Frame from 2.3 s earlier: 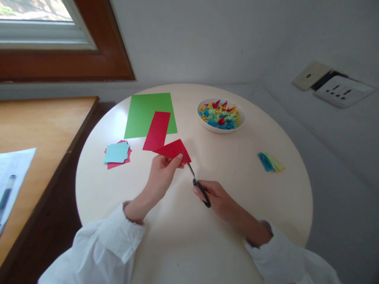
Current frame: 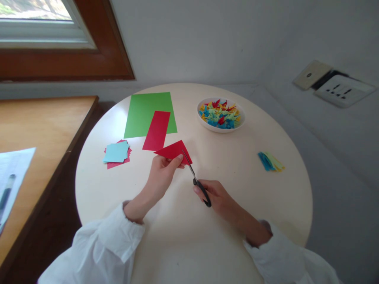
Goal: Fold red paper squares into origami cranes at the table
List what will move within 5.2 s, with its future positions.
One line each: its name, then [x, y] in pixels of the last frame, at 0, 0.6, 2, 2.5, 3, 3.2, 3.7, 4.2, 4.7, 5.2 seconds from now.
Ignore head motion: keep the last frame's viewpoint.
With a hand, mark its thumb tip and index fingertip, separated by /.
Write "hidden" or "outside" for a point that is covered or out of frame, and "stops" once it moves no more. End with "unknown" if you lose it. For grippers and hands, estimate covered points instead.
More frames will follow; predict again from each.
left hand: [185, 155]/[187, 158] [186, 155]/[186, 160] [187, 157]/[188, 162] [188, 158]/[188, 163] [188, 158]/[189, 163] [189, 158]/[190, 163] [190, 159]/[190, 165] stops

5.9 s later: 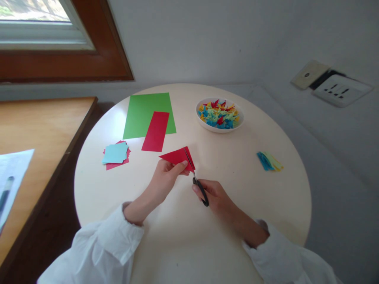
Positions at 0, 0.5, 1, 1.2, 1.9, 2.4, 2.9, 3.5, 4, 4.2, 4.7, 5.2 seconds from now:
black-handled scissors: [195, 178] [195, 178] [195, 178] [195, 177] [198, 175] [197, 176] [195, 179] [199, 153] [194, 136] [193, 135] [190, 131] [190, 131]
small folded red paper: [178, 156] [178, 157] [178, 158] [178, 158] [176, 155] [175, 153] [174, 152] [167, 149] [160, 143] [159, 142] [158, 143] [165, 149]
thin red paper strip: hidden hidden hidden hidden [194, 154] [190, 160] [183, 162] [174, 165] [167, 157] [166, 156] [166, 156] [173, 160]
left hand: [190, 162]/[190, 167] [190, 162]/[190, 167] [190, 163]/[191, 167] [190, 163]/[191, 168] [187, 159]/[188, 164] [183, 157]/[191, 153] [182, 156]/[184, 154] [175, 153]/[175, 151] [167, 145]/[167, 147] [165, 144]/[164, 146] [165, 144]/[163, 148] [172, 150]/[170, 153]
right hand: [190, 186]/[204, 196] [190, 186]/[203, 196] [190, 184]/[203, 196] [190, 185]/[204, 196] [193, 181]/[206, 193] [197, 180]/[202, 197] [198, 182]/[204, 202] [199, 158]/[202, 164] [194, 141]/[199, 141] [193, 139]/[197, 139] [180, 152]/[183, 164] [177, 159]/[180, 168]

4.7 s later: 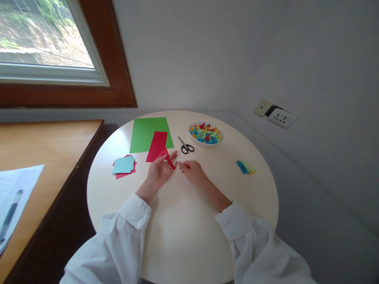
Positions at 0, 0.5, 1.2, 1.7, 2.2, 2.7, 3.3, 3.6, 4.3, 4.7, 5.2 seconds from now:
small folded red paper: [163, 154] [169, 158] [174, 160] [175, 159] [185, 168] [190, 172] [190, 172] [192, 174] [189, 172] stops
thin red paper strip: [171, 163] [174, 166] [248, 163] [248, 167] stops
left hand: [168, 155]/[167, 158] [174, 159]/[173, 161] [179, 164]/[177, 164] [179, 165]/[177, 165] [188, 176]/[185, 177] [187, 166]/[190, 172] [188, 170]/[192, 172] [190, 173]/[194, 172] [188, 168]/[184, 157] [186, 168]/[183, 162] [184, 170]/[185, 167]
right hand: [179, 162]/[181, 172] [176, 168]/[179, 176] [251, 165]/[251, 169] [254, 165]/[256, 173] [202, 163]/[199, 165] [192, 170]/[194, 174] [192, 171]/[195, 175] [193, 169]/[196, 173] [194, 167]/[197, 171] [194, 168]/[196, 168] [198, 176]/[189, 171]

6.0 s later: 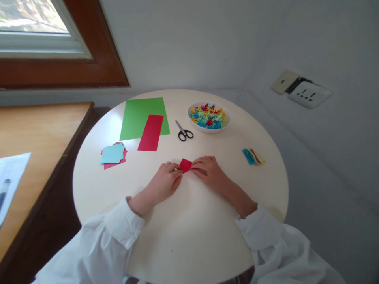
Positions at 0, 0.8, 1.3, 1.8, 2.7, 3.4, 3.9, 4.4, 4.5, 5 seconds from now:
left hand: [181, 176]/[185, 176] [179, 169]/[178, 173] [179, 169]/[177, 174] [179, 169]/[177, 174] [178, 170]/[183, 162] [178, 170]/[184, 163] [178, 169]/[184, 162] [175, 170]/[183, 162] [176, 170]/[183, 162] [182, 183]/[185, 162]
right hand: [193, 169]/[190, 171] [189, 163]/[189, 165] [189, 163]/[187, 164] [189, 162]/[186, 163] [189, 163]/[186, 162] [189, 163]/[188, 159] [207, 163]/[196, 159] [189, 177]/[183, 170] [189, 177]/[183, 170] [181, 183]/[178, 174]

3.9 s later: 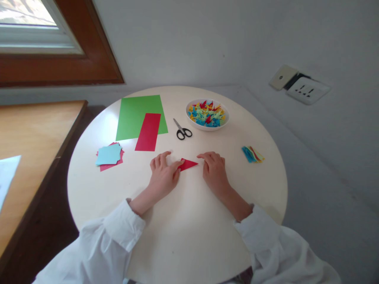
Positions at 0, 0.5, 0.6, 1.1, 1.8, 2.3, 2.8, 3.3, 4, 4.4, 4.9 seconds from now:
left hand: [177, 169]/[183, 162] [174, 170]/[182, 161] [175, 170]/[182, 161] [182, 182]/[183, 162] [183, 187]/[183, 161] [183, 192]/[183, 161] [183, 191]/[184, 161] [182, 174]/[184, 160] [181, 170]/[184, 166] [176, 172]/[183, 171] [176, 168]/[180, 168]
right hand: [206, 162]/[195, 158] [188, 177]/[182, 170] [188, 176]/[182, 170] [181, 183]/[177, 174] [183, 180]/[179, 173] [188, 174]/[182, 171] [186, 168]/[190, 157] [186, 168]/[187, 164] [187, 169]/[186, 167] [196, 176]/[183, 167] [196, 169]/[188, 166]

